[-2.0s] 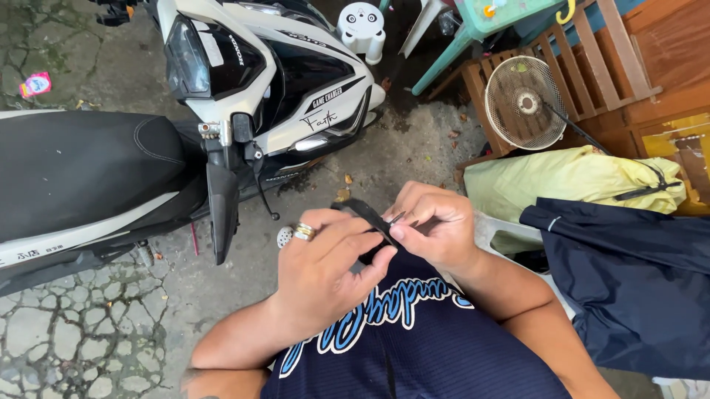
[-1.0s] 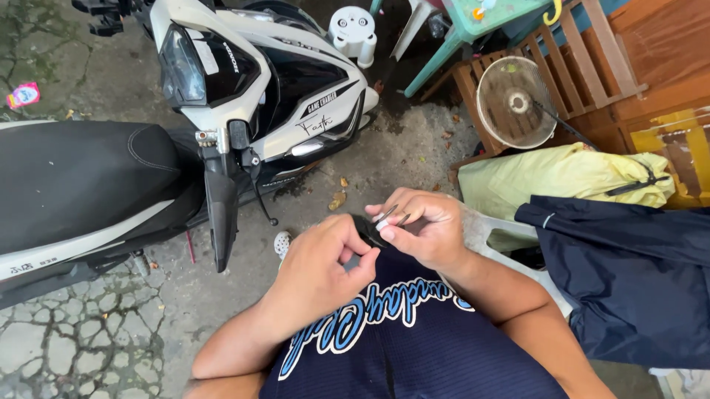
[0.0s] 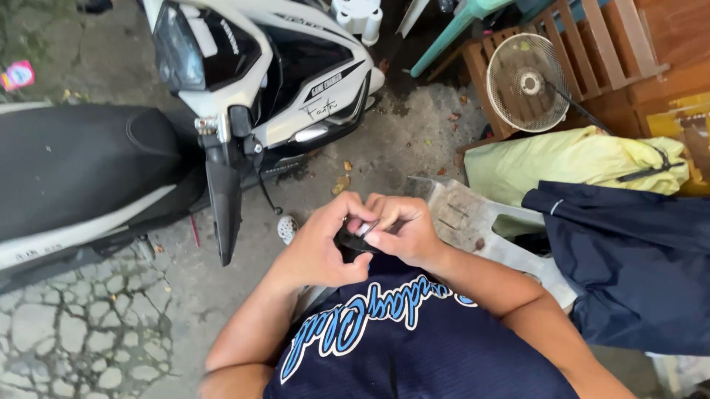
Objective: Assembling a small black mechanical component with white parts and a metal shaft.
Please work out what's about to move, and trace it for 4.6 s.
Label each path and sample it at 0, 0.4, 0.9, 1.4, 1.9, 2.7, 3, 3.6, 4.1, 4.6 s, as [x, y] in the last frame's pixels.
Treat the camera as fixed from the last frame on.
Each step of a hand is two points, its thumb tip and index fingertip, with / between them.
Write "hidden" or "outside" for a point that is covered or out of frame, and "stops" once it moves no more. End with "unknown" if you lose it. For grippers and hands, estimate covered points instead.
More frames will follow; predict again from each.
long metal bar with white pronged tip: [357, 236] [346, 255] [325, 289] [326, 286] [327, 288] [341, 286] [340, 289] [355, 265] [370, 245] [385, 232]
black rubber strip: [353, 242] [363, 244] [370, 241] [373, 236] [369, 240] [370, 247] [376, 246] [376, 240] [396, 217] [391, 208]
left hand: [368, 256]/[367, 218] [373, 256]/[334, 226] [201, 273]/[187, 267] [224, 274]/[191, 281] [235, 246]/[210, 268] [309, 251]/[320, 234] [295, 255]/[314, 230] [365, 283]/[348, 265] [387, 261]/[378, 239] [393, 241]/[378, 222]
right hand: [368, 235]/[382, 236] [382, 232]/[393, 231] [394, 234]/[399, 230] [399, 231]/[405, 225] [396, 233]/[400, 228] [410, 242]/[416, 237] [410, 241]/[411, 236] [406, 244]/[408, 229] [420, 217]/[417, 202] [408, 215]/[421, 200]

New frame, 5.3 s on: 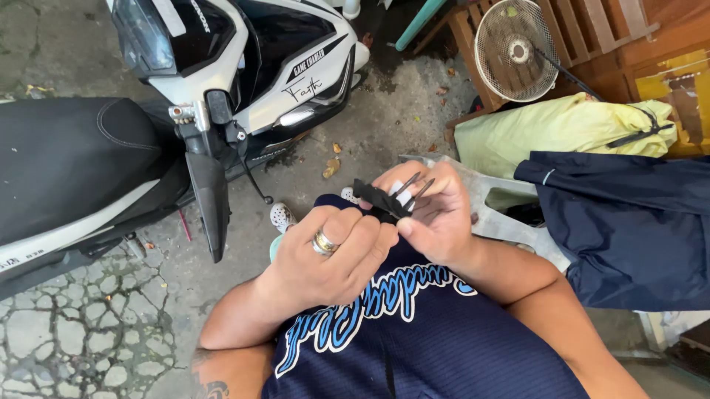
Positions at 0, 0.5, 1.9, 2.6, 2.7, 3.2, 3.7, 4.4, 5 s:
long metal bar with white pronged tip: [396, 207] [350, 260] [359, 267] [357, 270] [356, 268] [358, 273] [361, 270] [375, 256] [370, 273]
black rubber strip: [382, 202] [382, 213] [391, 227] [388, 235] [388, 232] [387, 237] [391, 240] [390, 245] [393, 250]
left hand: [387, 237]/[383, 226] [373, 195]/[375, 165] [399, 199]/[380, 196] [389, 204]/[381, 207] [387, 201]/[382, 202] [402, 207]/[405, 206] [379, 184]/[382, 173] [409, 257]/[402, 230] [408, 230]/[400, 225]
right hand: [400, 216]/[416, 193] [400, 230]/[414, 202] [406, 244]/[421, 214] [408, 241]/[402, 223] [408, 239]/[405, 222] [409, 244]/[406, 212] [416, 224]/[416, 218] [417, 230]/[410, 230] [415, 238]/[411, 228]

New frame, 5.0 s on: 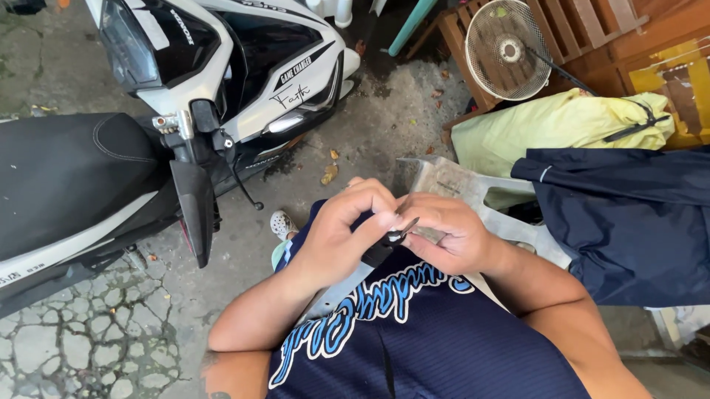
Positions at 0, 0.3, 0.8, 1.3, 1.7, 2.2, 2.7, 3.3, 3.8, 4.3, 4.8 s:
long metal bar with white pronged tip: [361, 269] [357, 278] [352, 280] [349, 279] [345, 281] [346, 287] [343, 295] [344, 297] [343, 291] [341, 293] [342, 303]
black rubber strip: [383, 246] [390, 246] [390, 243] [393, 231] [407, 233] [404, 254] [406, 247] [397, 258] [405, 248] [421, 266] [363, 246]
left hand: [395, 225]/[387, 220] [395, 233]/[395, 222] [393, 236]/[387, 225] [389, 230]/[382, 226] [386, 232]/[373, 220] [398, 240]/[380, 229] [397, 241]/[383, 228] [398, 245]/[388, 231] [392, 241]/[383, 232] [387, 237]/[375, 225] [392, 259]/[396, 235]
right hand: [405, 234]/[399, 224] [403, 236]/[395, 232] [402, 235]/[395, 229] [403, 233]/[397, 221] [419, 237]/[442, 210] [422, 257]/[441, 210] [458, 280]/[401, 263] [405, 282]/[396, 250] [453, 230]/[398, 177] [452, 286]/[431, 284] [350, 240]/[334, 241]

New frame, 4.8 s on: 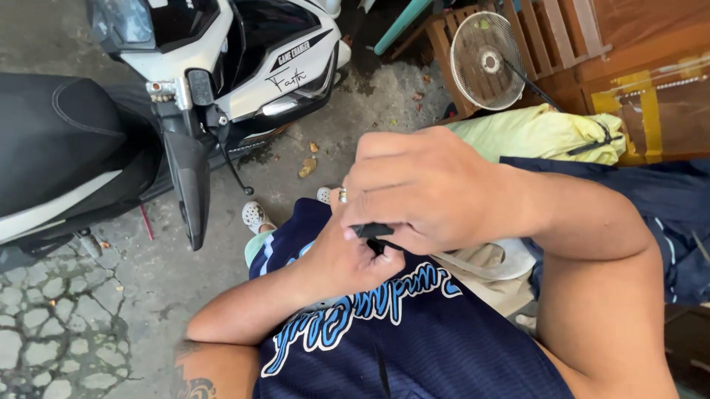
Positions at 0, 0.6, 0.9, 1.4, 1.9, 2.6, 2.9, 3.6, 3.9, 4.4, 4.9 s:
long metal bar with white pronged tip: [344, 295] [353, 288] [351, 289] [356, 291] [352, 293] [353, 295] [351, 296] [356, 285] [347, 287] stops
black rubber strip: [374, 234] [377, 236] [379, 246] [379, 234] [377, 233] [380, 232] [385, 236] [397, 239] [381, 236] [386, 240] [411, 260]
left hand: [396, 251]/[402, 226] [376, 255]/[394, 237] [381, 229]/[397, 224] [389, 226]/[401, 238] [391, 229]/[404, 240] [394, 235]/[407, 247] [396, 236]/[407, 247] [389, 229]/[390, 218] [404, 232]/[393, 223] [392, 241]/[387, 236] [393, 247]/[392, 238]
right hand: [368, 225]/[354, 223] [342, 217]/[334, 213] [385, 219]/[373, 187] [372, 194]/[361, 201] [361, 196]/[356, 190] [363, 197]/[363, 194] [375, 206]/[371, 191] [382, 243]/[376, 208] [392, 227]/[388, 219] [418, 238]/[411, 239] [422, 268]/[426, 271]

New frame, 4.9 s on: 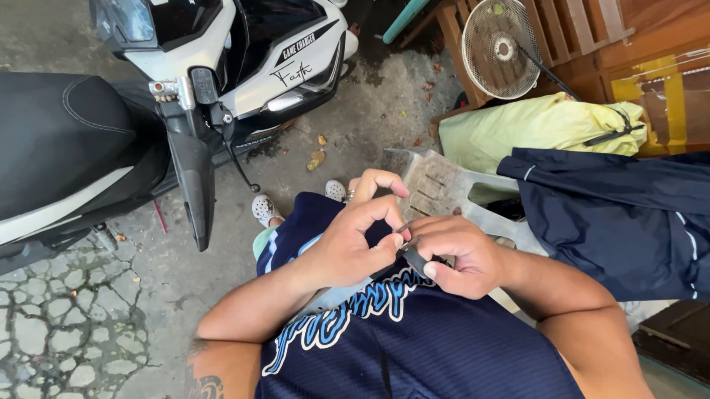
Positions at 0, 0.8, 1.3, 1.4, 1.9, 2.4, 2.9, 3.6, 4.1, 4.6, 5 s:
long metal bar with white pronged tip: [349, 288] [344, 285] [343, 283] [344, 283] [342, 281] [341, 278] [338, 279] [335, 285] [339, 288] [341, 297] [354, 269]
black rubber strip: [416, 259] [414, 248] [403, 236] [402, 236] [418, 238] [392, 225] [405, 234] [392, 239] [391, 260] [354, 258] [386, 245]
left hand: [397, 245]/[396, 236] [390, 229]/[390, 227] [387, 230]/[382, 229] [387, 232]/[381, 229] [383, 228]/[374, 227] [376, 222]/[368, 222] [378, 223]/[369, 223] [381, 218]/[376, 220] [388, 227]/[385, 218] [384, 249]/[367, 244] [376, 251]/[384, 244]
right hand: [427, 268]/[431, 270] [428, 270]/[436, 236] [414, 243]/[419, 219] [411, 239]/[415, 220] [451, 245]/[457, 242] [401, 227]/[433, 204] [440, 236]/[443, 233] [422, 269]/[404, 259] [422, 332]/[420, 349] [378, 267]/[379, 300] [408, 274]/[388, 185]

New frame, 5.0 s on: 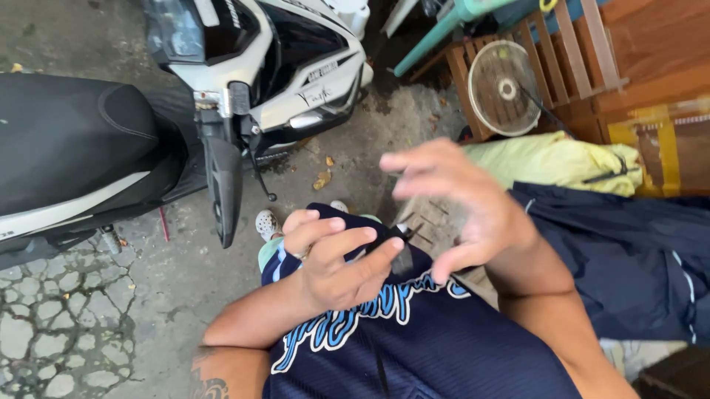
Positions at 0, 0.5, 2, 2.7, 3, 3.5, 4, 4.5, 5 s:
long metal bar with white pronged tip: [366, 272] [349, 285] [347, 288] [346, 286] [348, 285] [365, 272] [361, 269] [344, 277] [340, 279]
black rubber strip: [397, 250] [388, 254] [394, 252] [394, 250] [391, 252] [383, 244] [389, 237] [376, 242] [374, 247]
left hand: [386, 256]/[395, 249] [303, 249]/[278, 229] [308, 229]/[280, 239] [312, 240]/[276, 240] [333, 228]/[294, 241] [395, 268]/[380, 239] [380, 247]/[363, 240] [360, 217]/[347, 216] [382, 209]/[376, 206]
right hand: [420, 274]/[406, 192] [393, 272]/[392, 257] [397, 270]/[397, 256] [396, 268]/[398, 256] [393, 268]/[393, 254] [384, 258]/[393, 250] [369, 271]/[394, 171] [355, 272]/[353, 240] [352, 284]/[348, 243]

